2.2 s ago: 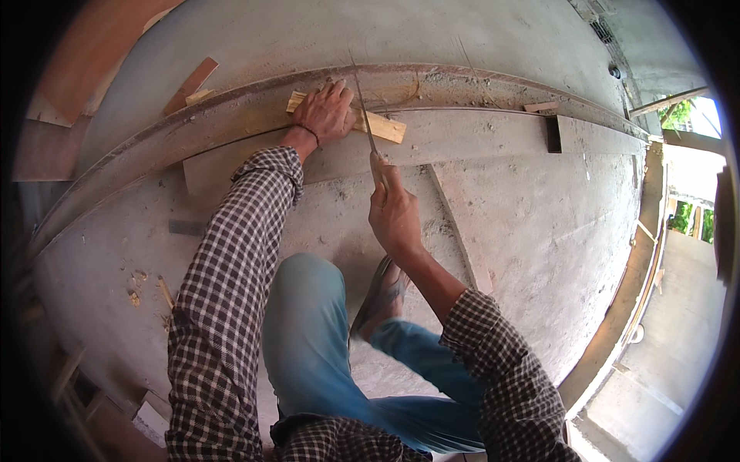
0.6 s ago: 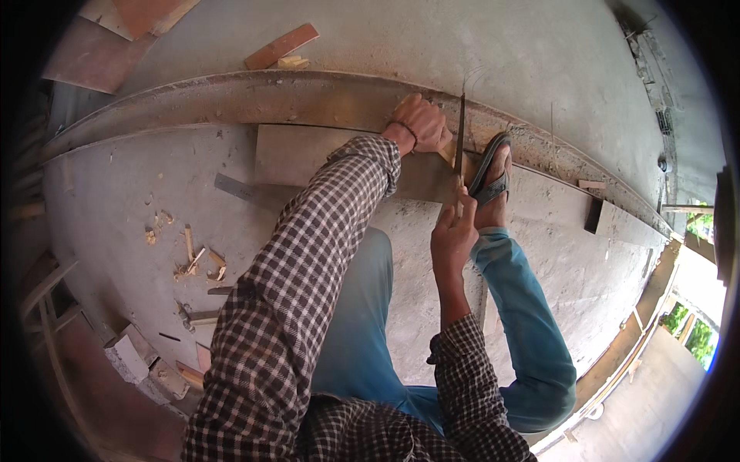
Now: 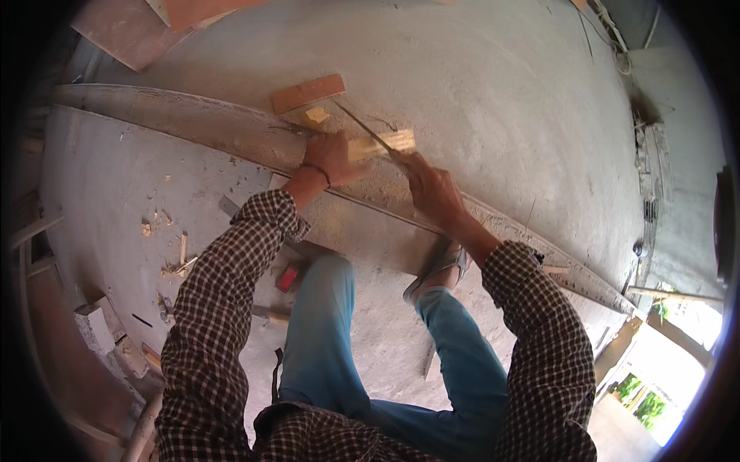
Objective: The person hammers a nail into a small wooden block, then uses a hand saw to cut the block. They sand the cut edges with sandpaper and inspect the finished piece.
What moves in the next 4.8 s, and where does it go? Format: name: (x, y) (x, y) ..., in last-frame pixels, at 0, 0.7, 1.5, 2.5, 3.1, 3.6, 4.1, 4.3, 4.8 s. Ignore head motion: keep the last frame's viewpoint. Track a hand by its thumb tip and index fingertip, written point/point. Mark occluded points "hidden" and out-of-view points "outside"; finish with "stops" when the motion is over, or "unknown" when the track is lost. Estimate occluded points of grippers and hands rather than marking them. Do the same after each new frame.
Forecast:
hand saw with wooden handle: (384, 144) (372, 146) (370, 149) (408, 64) (362, 138) (353, 130) (374, 147) (355, 132) (372, 144)
long pale wooden block: (364, 148) (354, 155) (348, 154) stops
small pale wood offcut: (316, 115) (316, 115) (316, 115) (316, 115) (316, 115) (316, 115) (316, 115) (283, 98) hidden
left hand: (360, 157)/(337, 149) (347, 172)/(324, 155) (341, 173)/(319, 153) stops
right hand: (409, 178)/(403, 156) (403, 181)/(395, 158) (411, 182)/(401, 159) (446, 72)/(432, 59) (395, 167)/(384, 147) (387, 161)/(378, 146) (402, 177)/(391, 159) (389, 163)/(377, 147) (402, 172)/(389, 153)

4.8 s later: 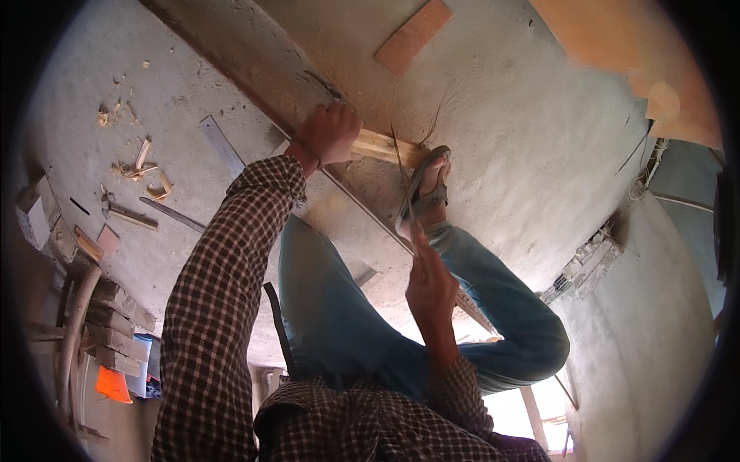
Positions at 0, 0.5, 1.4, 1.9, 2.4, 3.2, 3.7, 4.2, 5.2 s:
hand saw with wooden handle: (406, 191) (397, 158) (398, 148) (403, 185) (400, 150) (402, 161) (402, 158) (411, 181) (418, 197)
right hand: (414, 242)/(415, 215) (408, 217)/(410, 194) (409, 216)/(409, 199) (410, 240)/(410, 222) (411, 204)/(412, 178) (422, 218)/(419, 189) (420, 218)/(420, 193) (430, 235)/(427, 213) (430, 238)/(428, 212)

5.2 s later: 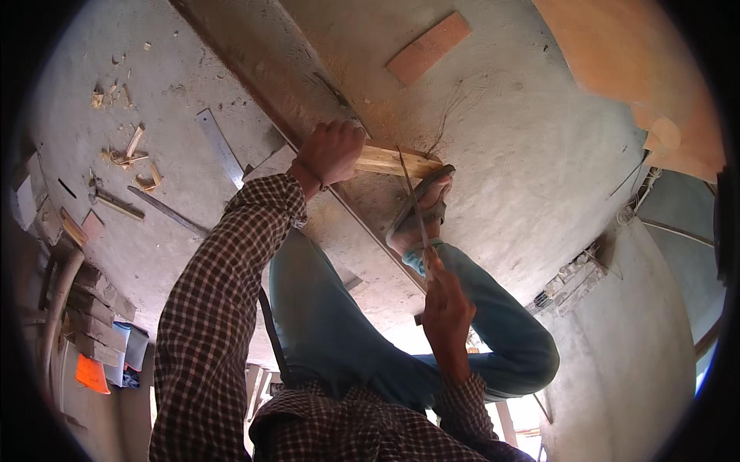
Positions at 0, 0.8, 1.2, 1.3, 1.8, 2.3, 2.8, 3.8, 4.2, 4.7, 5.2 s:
hand saw with wooden handle: (419, 216) (407, 168) (403, 169) (419, 217) (408, 165) (419, 219) (404, 165) (407, 171) (403, 171) (420, 223) (403, 173)
right hand: (427, 258)/(428, 232) (422, 239)/(418, 209) (423, 238)/(422, 215) (429, 258)/(428, 236) (420, 234)/(420, 217) (430, 269)/(428, 243) (421, 232)/(418, 207) (418, 236)/(420, 216) (421, 235)/(421, 206) (429, 265)/(429, 236) (421, 240)/(420, 211)

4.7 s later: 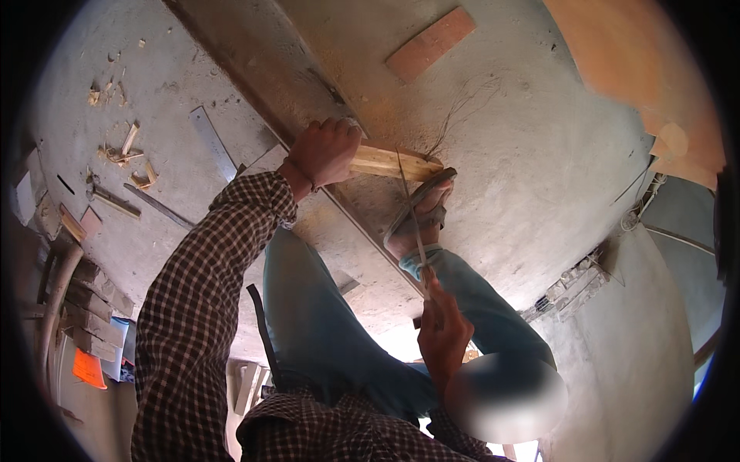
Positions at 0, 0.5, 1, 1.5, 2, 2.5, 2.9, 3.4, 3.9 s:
hand saw with wooden handle: (416, 229) (400, 176) (417, 228) (402, 170) (411, 208) (411, 196) (411, 182) (411, 208) (412, 206)
right hand: (425, 273)/(426, 243) (417, 247)/(417, 217) (424, 274)/(426, 247) (414, 242)/(416, 220) (420, 276)/(420, 245) (421, 259)/(428, 239) (419, 244)/(421, 224) (415, 259)/(418, 234) (412, 256)/(415, 225)

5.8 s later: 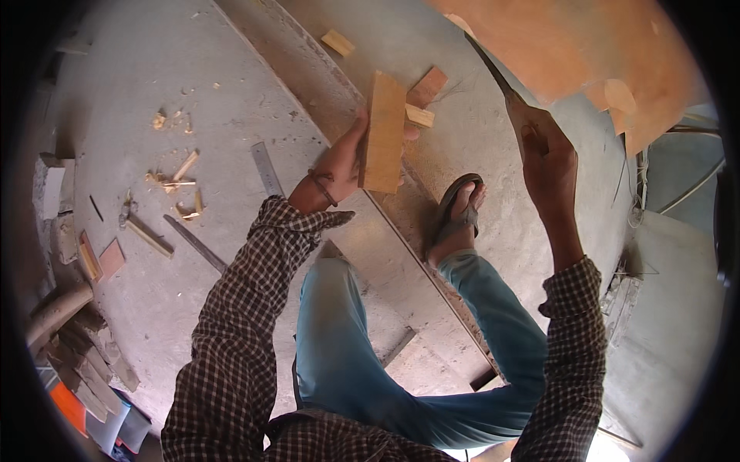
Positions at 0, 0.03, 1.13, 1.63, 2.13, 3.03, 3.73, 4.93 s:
hand saw with wooden handle: (512, 98) (516, 104) (248, 130) (245, 149) stops
long pale wooden block: (385, 133) (375, 140) (176, 295) (144, 279) (175, 263) (183, 255) (183, 258) (165, 239)
long knife with wooden handle: (202, 248) (202, 248) (202, 248) (202, 248) (215, 244) (179, 241) (182, 244) (169, 225)
left hand: (357, 104)/(403, 125) (349, 109)/(401, 130) (146, 291)/(171, 270) (125, 280)/(129, 265) (186, 269)/(165, 257) (188, 265)/(172, 252) (189, 265)/(173, 253) (144, 305)/(138, 291)
right hand: (526, 126)/(522, 104) (527, 134)/(521, 114) (253, 166)/(244, 155) (240, 278)/(229, 256) (252, 278)/(250, 261) (212, 293)/(214, 280) (213, 289)/(214, 274) (203, 288)/(209, 276)

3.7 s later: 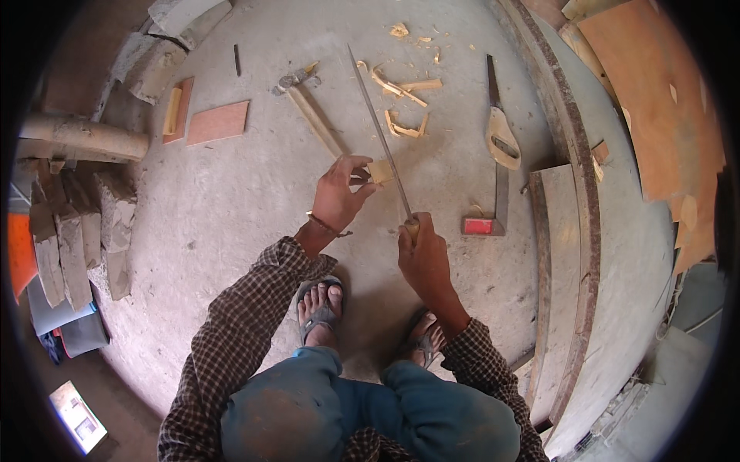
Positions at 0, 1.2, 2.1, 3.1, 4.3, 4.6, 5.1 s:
long pale wooden block: (378, 173) (401, 131) (348, 185) (372, 183) (389, 163) (396, 167) (369, 140)
long knife with wooden handle: (390, 156) (420, 121) (403, 164) (382, 156) (394, 141) (402, 144) (377, 128)
left hand: (379, 187)/(367, 160) (310, 185)/(298, 163) (341, 189)/(325, 171) (367, 178)/(361, 176) (288, 175)/(295, 161) (293, 177)/(298, 161) (294, 178)/(294, 160)
right hand: (400, 231)/(412, 214) (411, 218)/(426, 208) (399, 233)/(409, 227) (395, 240)/(406, 225) (403, 214)/(416, 203) (405, 221)/(418, 213) (396, 213)/(411, 204)

